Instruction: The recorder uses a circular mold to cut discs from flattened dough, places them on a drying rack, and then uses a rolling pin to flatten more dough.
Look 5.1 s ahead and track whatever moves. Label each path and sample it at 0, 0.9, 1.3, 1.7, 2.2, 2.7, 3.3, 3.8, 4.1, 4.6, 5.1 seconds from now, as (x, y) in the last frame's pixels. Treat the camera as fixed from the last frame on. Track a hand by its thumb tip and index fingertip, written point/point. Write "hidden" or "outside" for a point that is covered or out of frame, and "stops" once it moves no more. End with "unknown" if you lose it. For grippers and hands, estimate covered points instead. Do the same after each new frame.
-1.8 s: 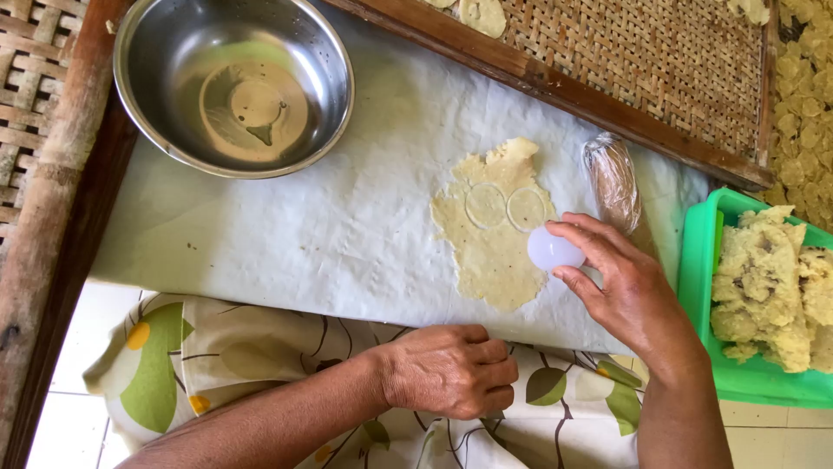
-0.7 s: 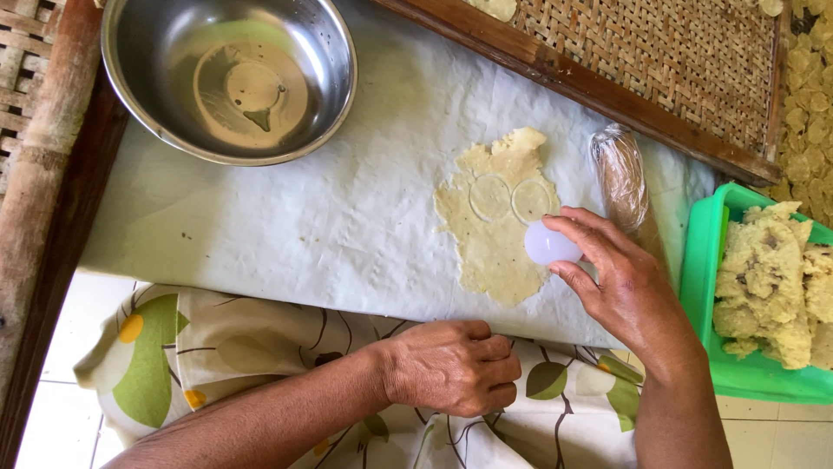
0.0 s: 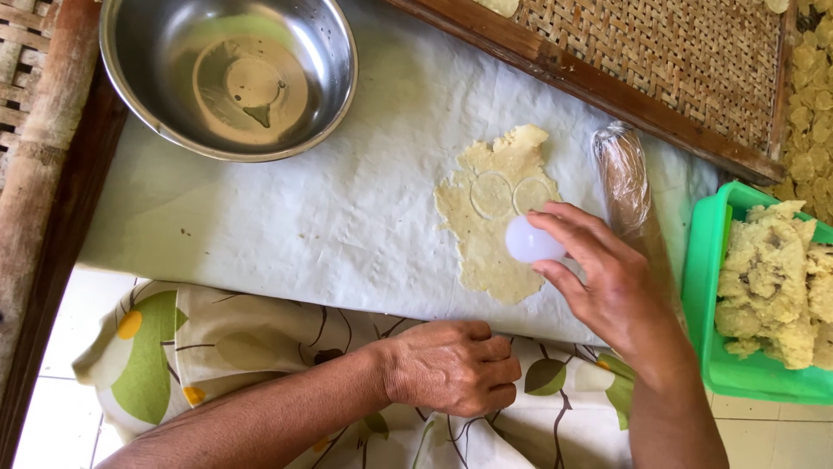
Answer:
small translucent plastic round mold: (534, 240) (520, 234) (521, 239) (520, 239) (523, 237) (635, 223) (628, 226) (578, 249) (534, 277) (523, 276) (503, 275)
right hand: (534, 265)/(533, 215) (520, 260)/(517, 212) (522, 264)/(517, 211) (519, 267)/(514, 214) (522, 262)/(520, 209) (630, 246)/(652, 194) (623, 248)/(638, 198) (575, 276)/(585, 219) (534, 309)/(534, 253) (523, 303)/(527, 252) (504, 302)/(505, 248)

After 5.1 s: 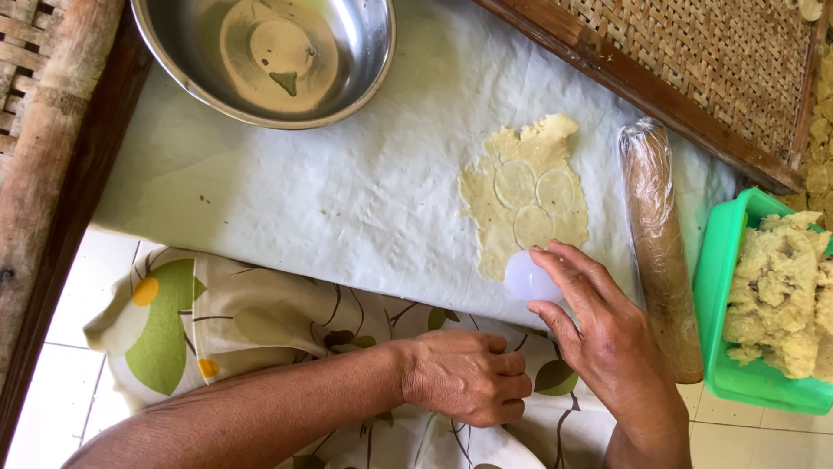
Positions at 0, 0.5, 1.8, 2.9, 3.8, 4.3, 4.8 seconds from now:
small translucent plastic round mold: (532, 276) (529, 273) (537, 278) (592, 235) (582, 231) (585, 233) (700, 260)
left hand: (488, 402)/(488, 394) (489, 400)/(489, 393) (486, 389)/(487, 385) stops
right hand: (531, 304)/(538, 250) (526, 300)/(535, 245) (535, 300)/(546, 249) (586, 254)/(604, 208) (577, 247)/(593, 201) (578, 248)/(596, 202) (689, 281)/(724, 235)

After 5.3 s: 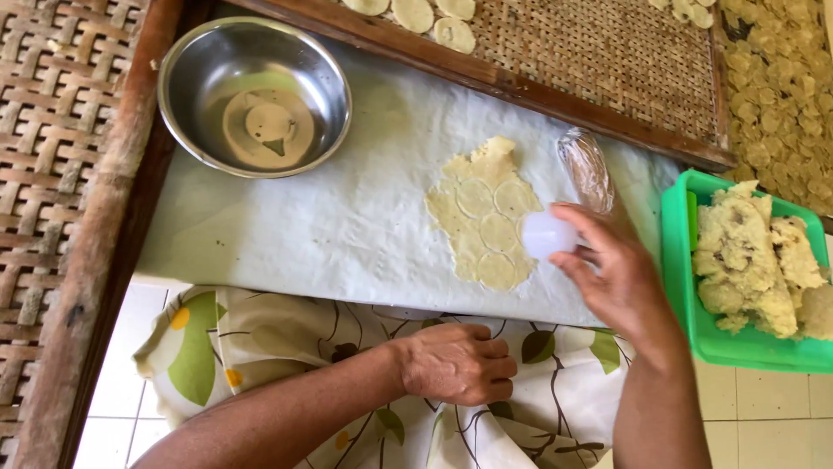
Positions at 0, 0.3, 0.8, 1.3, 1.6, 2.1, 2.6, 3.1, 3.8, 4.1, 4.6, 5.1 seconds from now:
small translucent plastic round mold: (548, 234) (469, 227) (445, 225) (443, 224) (446, 223) (448, 226) (575, 239) (573, 252) (577, 256) (577, 256) (571, 265) (567, 232)
left hand: (482, 386)/(482, 382) (482, 391)/(481, 382) (479, 394)/(479, 385) (480, 390)/(478, 381) (476, 390)/(475, 381) (474, 388)/(475, 380) (476, 388)/(476, 382) (474, 387)/(475, 381) (417, 268)/(414, 216) (434, 283)/(419, 216) (426, 283)/(414, 224) (425, 283)/(416, 224)
right hand: (552, 256)/(557, 205) (477, 248)/(471, 198) (456, 245)/(445, 197) (453, 242)/(442, 197) (454, 244)/(444, 199) (454, 245)/(446, 198) (569, 258)/(583, 209) (568, 262)/(578, 212) (598, 199)/(603, 166) (568, 227)/(572, 198) (549, 292)/(559, 234) (543, 253)/(567, 206)

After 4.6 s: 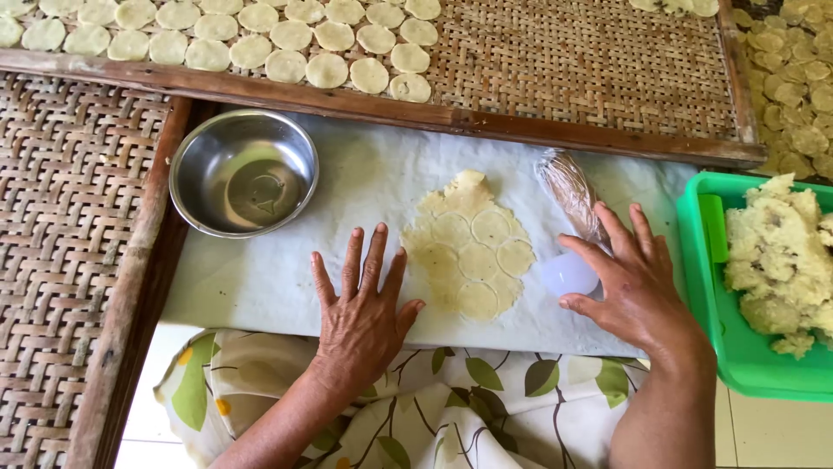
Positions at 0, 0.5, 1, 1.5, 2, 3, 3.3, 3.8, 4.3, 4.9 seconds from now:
small translucent plastic round mold: (569, 275) (565, 240) (603, 244) stops
plastic-wrapped wooden rolling pin: (597, 228) (599, 232) (641, 243) (667, 273) stops
ragged strip of dough trimming: (418, 231) (418, 231) (418, 231) (418, 231) (418, 231) (426, 200) (445, 187) (465, 188) (469, 181) (469, 181)
left hand: (418, 306)/(398, 253) (416, 306)/(400, 253) (411, 303)/(398, 255) (411, 300)/(398, 250) (400, 256)/(401, 215) (420, 190)/(418, 184) (450, 170)/(453, 167) (438, 199)/(475, 165) (222, 233)/(217, 198) (232, 234)/(220, 192)
right hand: (563, 307)/(561, 244) (553, 266)/(570, 213) (587, 265)/(617, 218) (581, 252)/(621, 196) (583, 250)/(620, 198) (587, 249)/(617, 202) (590, 248)/(618, 201) (597, 249)/(622, 203) (354, 288)/(342, 198) (288, 218)/(274, 200)

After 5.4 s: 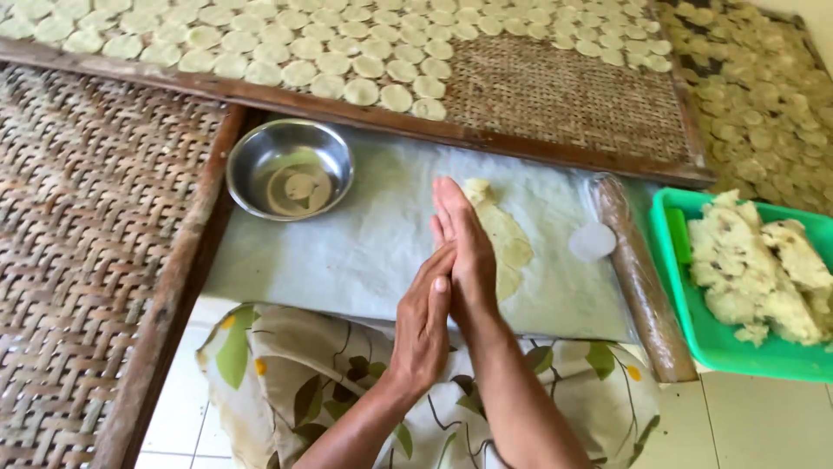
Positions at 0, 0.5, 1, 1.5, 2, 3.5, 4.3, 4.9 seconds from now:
left hand: (444, 277)/(457, 241) (454, 280)/(458, 230) (432, 249)/(422, 247) (424, 255)/(438, 244) (425, 290)/(437, 252) (463, 269)/(464, 260) (458, 274)/(461, 260) (453, 272)/(458, 259)
right hand: (462, 200)/(446, 175) (469, 256)/(455, 201) (501, 234)/(482, 210) (504, 252)/(492, 222) (502, 278)/(476, 247) (514, 274)/(499, 246) (499, 277)/(466, 254) (472, 280)/(468, 253)

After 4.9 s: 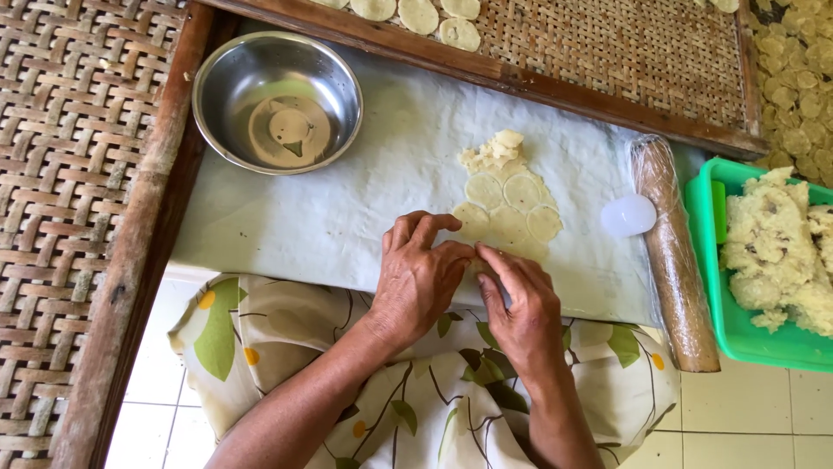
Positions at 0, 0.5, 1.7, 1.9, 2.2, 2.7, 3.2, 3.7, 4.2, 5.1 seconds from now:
small dough scrap: (476, 261) (562, 288) (560, 264) (554, 258) (545, 258) (535, 254) (546, 278) (603, 235) (512, 145) (507, 146)
left hand: (460, 265)/(469, 251) (415, 240)/(448, 219) (468, 306)/(482, 304) (482, 318)/(484, 306) (482, 323)/(487, 309) (482, 324)/(489, 311) (479, 321)/(486, 308) (492, 331)/(503, 320) (494, 334)/(503, 322) (494, 338)/(505, 327)
right hand: (481, 277)/(481, 247) (581, 292)/(574, 276) (584, 272)/(572, 254) (568, 267)/(557, 246) (551, 266)/(550, 249) (540, 262)/(550, 248) (567, 281)/(557, 267) (609, 242)/(620, 221) (519, 146)/(524, 136) (553, 213)/(520, 202)

